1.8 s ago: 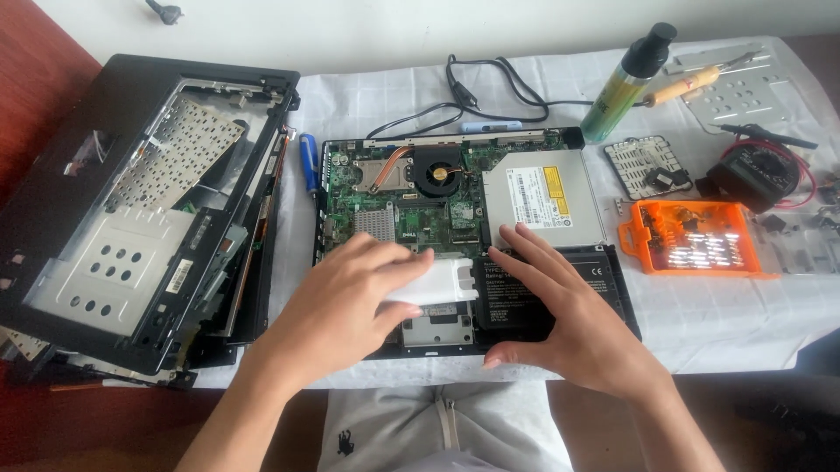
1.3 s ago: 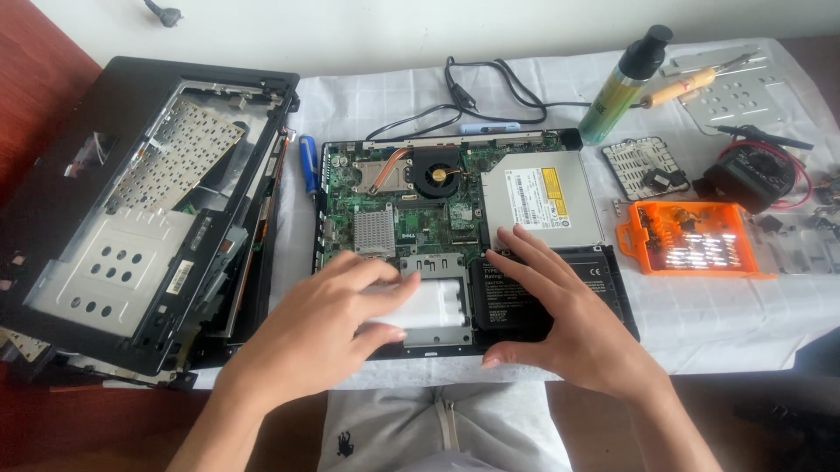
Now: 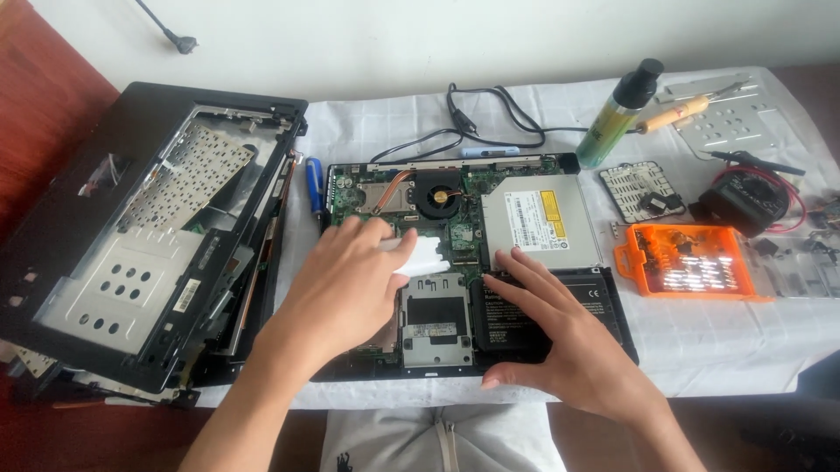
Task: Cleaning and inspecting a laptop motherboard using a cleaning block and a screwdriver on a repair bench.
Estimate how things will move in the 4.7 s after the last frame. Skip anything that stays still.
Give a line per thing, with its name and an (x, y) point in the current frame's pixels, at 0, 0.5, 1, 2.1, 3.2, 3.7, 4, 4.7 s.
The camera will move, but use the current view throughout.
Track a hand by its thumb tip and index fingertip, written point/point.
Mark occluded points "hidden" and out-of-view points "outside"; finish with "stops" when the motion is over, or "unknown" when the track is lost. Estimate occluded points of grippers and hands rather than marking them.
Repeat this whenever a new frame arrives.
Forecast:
white cleaning brush block: (415, 257) (457, 167) (436, 196) (478, 193) (386, 132) stops
left hand: (398, 280)/(412, 235) (435, 188)/(463, 146) (420, 218)/(444, 186) (407, 217)/(403, 184) (369, 202)/(349, 171) (395, 236)/(382, 211) (398, 256)/(377, 218) (386, 249)/(377, 243)
right hand: (484, 383)/(484, 277) (482, 383)/(484, 277) (484, 383)/(486, 276) (527, 169)/(529, 157) (426, 134)/(423, 118) (462, 186)/(452, 175) (474, 186)/(466, 176) (485, 180)/(479, 174)

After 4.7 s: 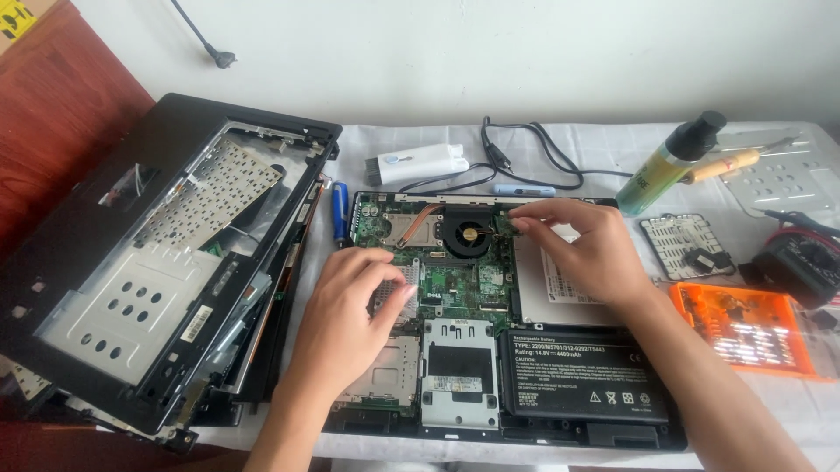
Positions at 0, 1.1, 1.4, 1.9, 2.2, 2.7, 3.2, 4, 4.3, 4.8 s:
dark blue handled screwdriver: (340, 216) (340, 216) (340, 216) (340, 216) (335, 221) (471, 178) (369, 209) (342, 221) stops
light blue cleaning pen: (524, 190) (524, 190) (524, 190) (524, 190) (524, 190) (524, 190) (524, 190) (460, 234) (430, 255) (441, 272)
left hand: (412, 290)/(401, 281) (411, 296)/(399, 274) (409, 294)/(396, 266) (374, 257)/(345, 230) (369, 243)/(345, 251) (422, 216)/(436, 187) (342, 260)/(351, 227) (389, 268)/(385, 231) (423, 263)/(434, 237) (433, 280)/(443, 254)
right hand: (522, 224)/(515, 216) (566, 261)/(513, 246) (552, 251)/(539, 236) (504, 263)/(505, 258) (504, 249)/(492, 240) (551, 221)/(528, 196) (585, 284)/(567, 263) (509, 180)/(499, 182) (461, 266)/(445, 244) (479, 281)/(463, 267)

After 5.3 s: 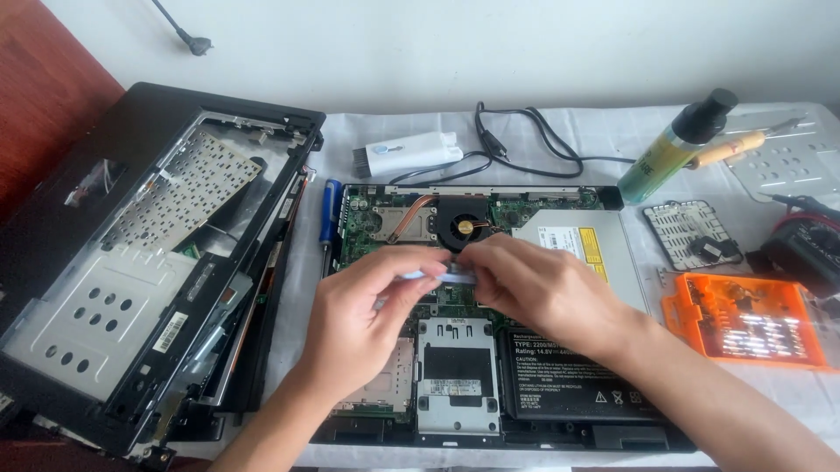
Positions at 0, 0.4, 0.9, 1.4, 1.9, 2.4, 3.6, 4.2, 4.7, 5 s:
light blue cleaning pen: (446, 275) (439, 272) (458, 269) (465, 278) (460, 269) (507, 254) (493, 201) (528, 211) (500, 198) (485, 203)
left hand: (430, 282)/(441, 269) (435, 285)/(445, 260) (430, 290)/(442, 271) (438, 305)/(446, 291) (443, 299)/(433, 282) (512, 315)/(493, 279) (411, 274)/(378, 226) stops
right hand: (472, 278)/(465, 261) (475, 276)/(464, 257) (474, 283)/(479, 259) (477, 295)/(485, 282) (507, 267)/(503, 246) (528, 219)/(513, 231) (546, 224)/(467, 194) (576, 219)/(489, 202) (526, 199)/(471, 188) (521, 204)/(480, 192)

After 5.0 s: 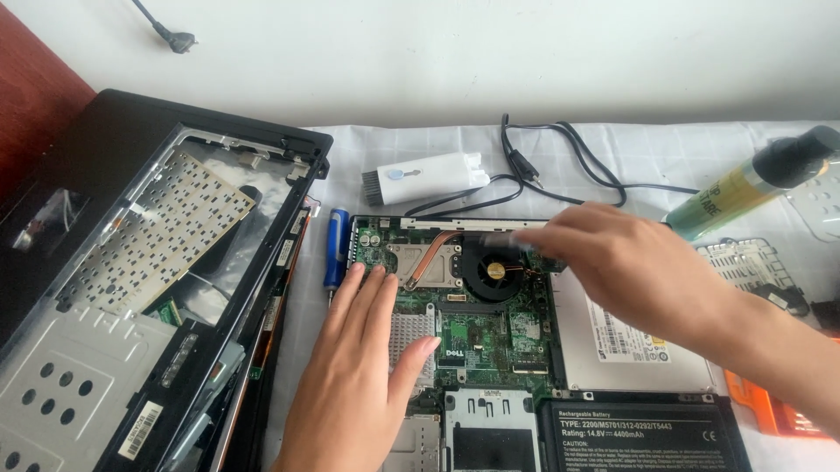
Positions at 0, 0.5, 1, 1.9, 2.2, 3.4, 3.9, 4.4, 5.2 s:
light blue cleaning pen: (517, 239) (539, 270) (524, 303) (472, 238) (463, 253) (490, 234) (482, 244) (467, 244) (465, 271)
left hand: (434, 340)/(394, 275) (436, 337)/(394, 273) (437, 334)/(396, 274) (428, 331)/(381, 262) (433, 336)/(382, 266) (436, 340)/(384, 269) (437, 341)/(385, 268) (437, 339)/(373, 263) (355, 354)/(342, 255)
right hand: (565, 248)/(516, 231) (612, 292)/(545, 264) (588, 322)/(529, 301) (523, 240)/(468, 235) (532, 254)/(469, 246) (510, 254)/(451, 232) (498, 264)/(445, 236) (481, 261)/(431, 237) (506, 281)/(423, 261)

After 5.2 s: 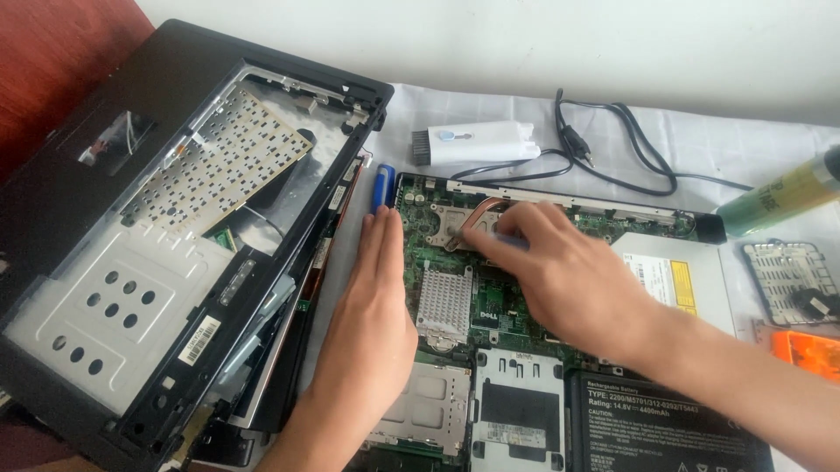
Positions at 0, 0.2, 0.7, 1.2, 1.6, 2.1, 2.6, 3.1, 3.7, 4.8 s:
light blue cleaning pen: (505, 240) (518, 231) (529, 252) (529, 236) (514, 263) (473, 254) (468, 245) (506, 297) (510, 297) (507, 313)
left hand: (387, 307)/(389, 208) (390, 306)/(393, 209) (396, 310)/(392, 211) (396, 311)/(392, 212) (402, 315)/(393, 213) (403, 314)/(394, 212) (403, 316)/(394, 213) (450, 283)/(398, 215) stops
right hand: (545, 255)/(464, 225) (544, 249)/(478, 215) (565, 278)/(492, 232) (553, 263)/(497, 215) (537, 286)/(482, 254) (515, 267)/(467, 248) (509, 251)/(464, 235) (559, 318)/(507, 289) (565, 328)/(511, 289) (562, 336)/(504, 309)

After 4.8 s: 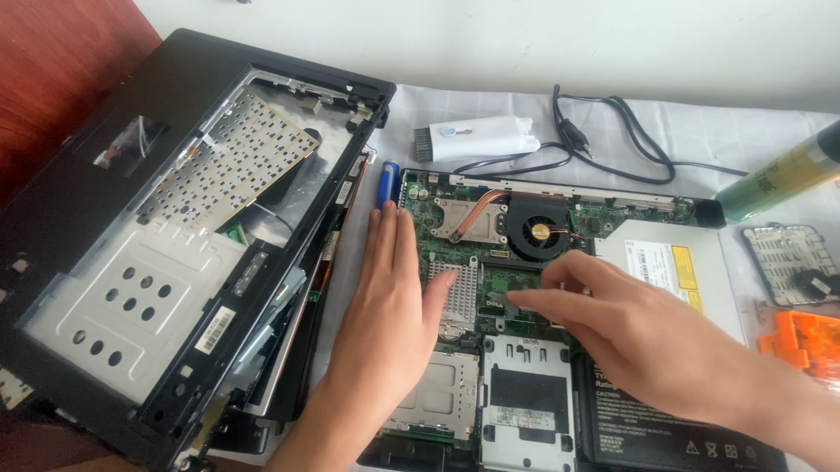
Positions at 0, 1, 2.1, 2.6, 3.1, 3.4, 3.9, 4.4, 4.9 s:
light blue cleaning pen: (512, 299) (547, 318) (614, 317) (635, 317) (614, 403) (606, 415) (593, 387) (577, 380) (535, 369)
left hand: (455, 271)/(403, 208) (454, 269)/(402, 206) (456, 272)/(405, 206) (456, 274)/(406, 208) (456, 271)/(406, 207) (457, 271)/(404, 206) (456, 271)/(406, 207) (455, 271)/(405, 208) (430, 326)/(410, 258)
right hand: (567, 319)/(509, 295) (580, 336)/(505, 313) (649, 333)/(572, 316) (669, 339)/(589, 319) (635, 440)/(559, 398) (633, 445)/(558, 412) (624, 422)/(550, 380) (610, 408)/(527, 380) (573, 393)/(486, 361)

